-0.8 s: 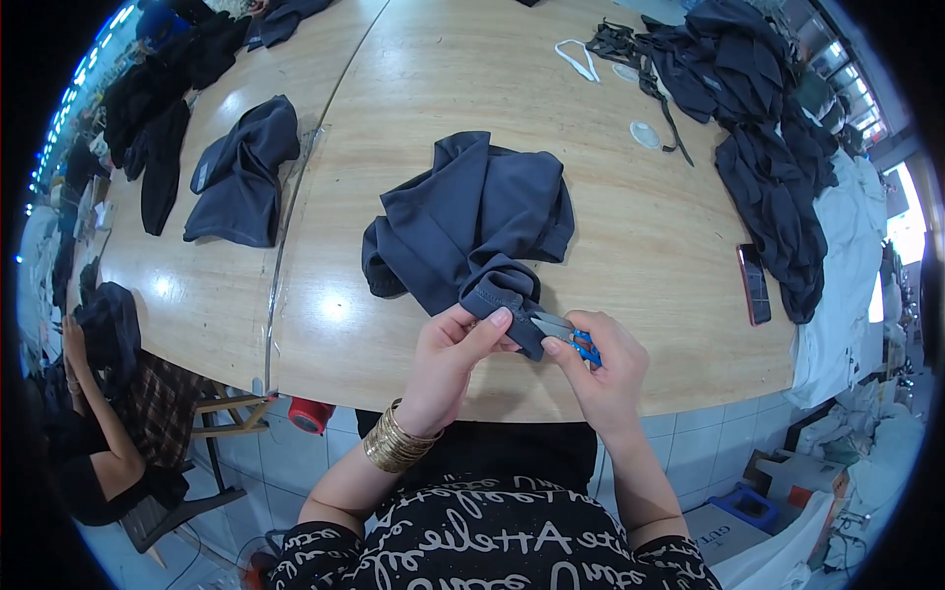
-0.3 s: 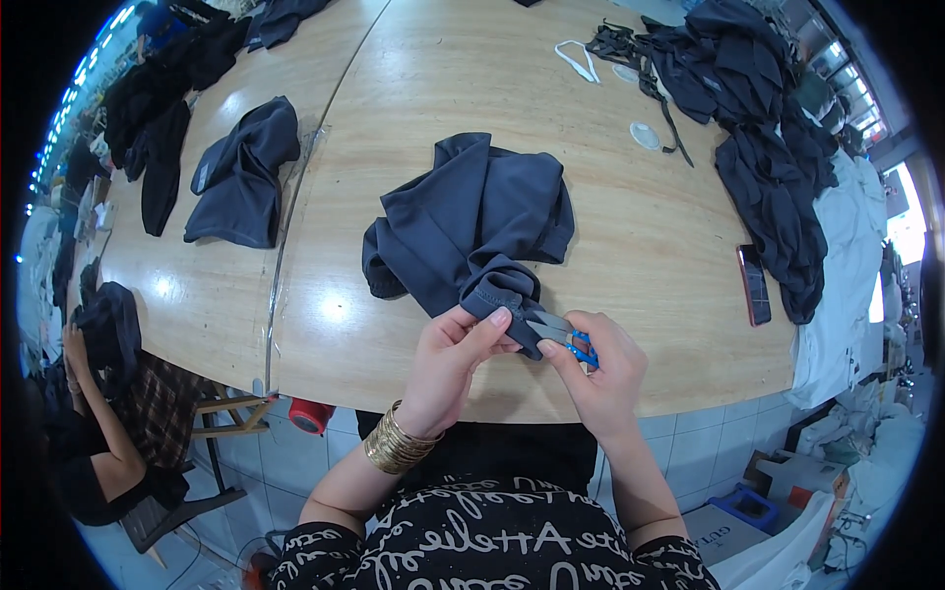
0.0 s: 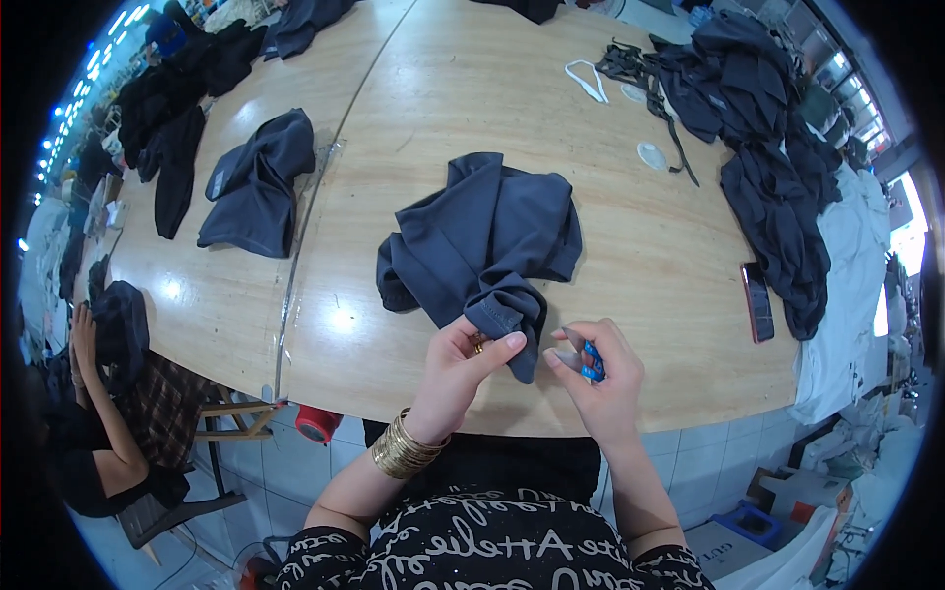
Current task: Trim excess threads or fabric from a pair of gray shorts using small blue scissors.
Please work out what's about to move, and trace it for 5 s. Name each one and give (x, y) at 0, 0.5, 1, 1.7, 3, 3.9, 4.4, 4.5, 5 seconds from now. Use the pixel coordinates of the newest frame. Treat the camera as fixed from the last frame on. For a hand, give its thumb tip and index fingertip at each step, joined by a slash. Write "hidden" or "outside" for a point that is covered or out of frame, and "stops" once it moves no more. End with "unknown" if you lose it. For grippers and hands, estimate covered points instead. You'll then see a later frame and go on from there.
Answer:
gray shorts: (483, 252) (477, 253) (476, 261) (474, 262) (457, 343) (439, 318) stops
small blue scissors: (583, 361) (597, 353) (640, 319) (579, 280) (543, 328) (592, 322) (572, 332) (574, 345) (577, 336)
left hand: (518, 338)/(520, 320) (459, 302)/(489, 307) (418, 402)/(418, 389) (433, 201)/(441, 207) (471, 297)/(477, 312) (539, 329)/(535, 318) (536, 324)/(525, 319) (532, 317)/(518, 315) (538, 325)/(529, 319)
right hand: (546, 352)/(568, 334) (561, 343)/(575, 338) (621, 310)/(627, 309) (546, 275)/(540, 265) (519, 342)/(542, 313) (558, 330)/(573, 320) (558, 342)/(570, 326) (552, 344)/(564, 330) (556, 333)/(569, 324)

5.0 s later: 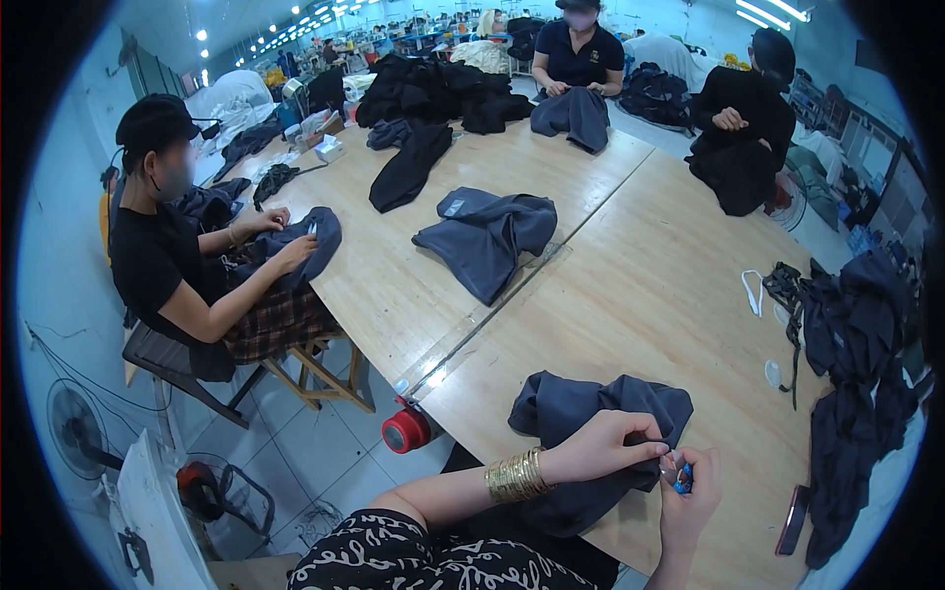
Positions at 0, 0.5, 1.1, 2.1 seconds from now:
gray shorts: (595, 413) (594, 412) (616, 442) (614, 444)
small blue scissors: (678, 472) (674, 471) (668, 472) (657, 467)
left hand: (663, 451)/(654, 447) (659, 449)/(649, 447) (638, 430)/(630, 438) (637, 436)/(629, 444)
right hand: (665, 465)/(678, 461) (661, 462)/(674, 458) (646, 475)/(673, 462) (643, 470)/(667, 460)

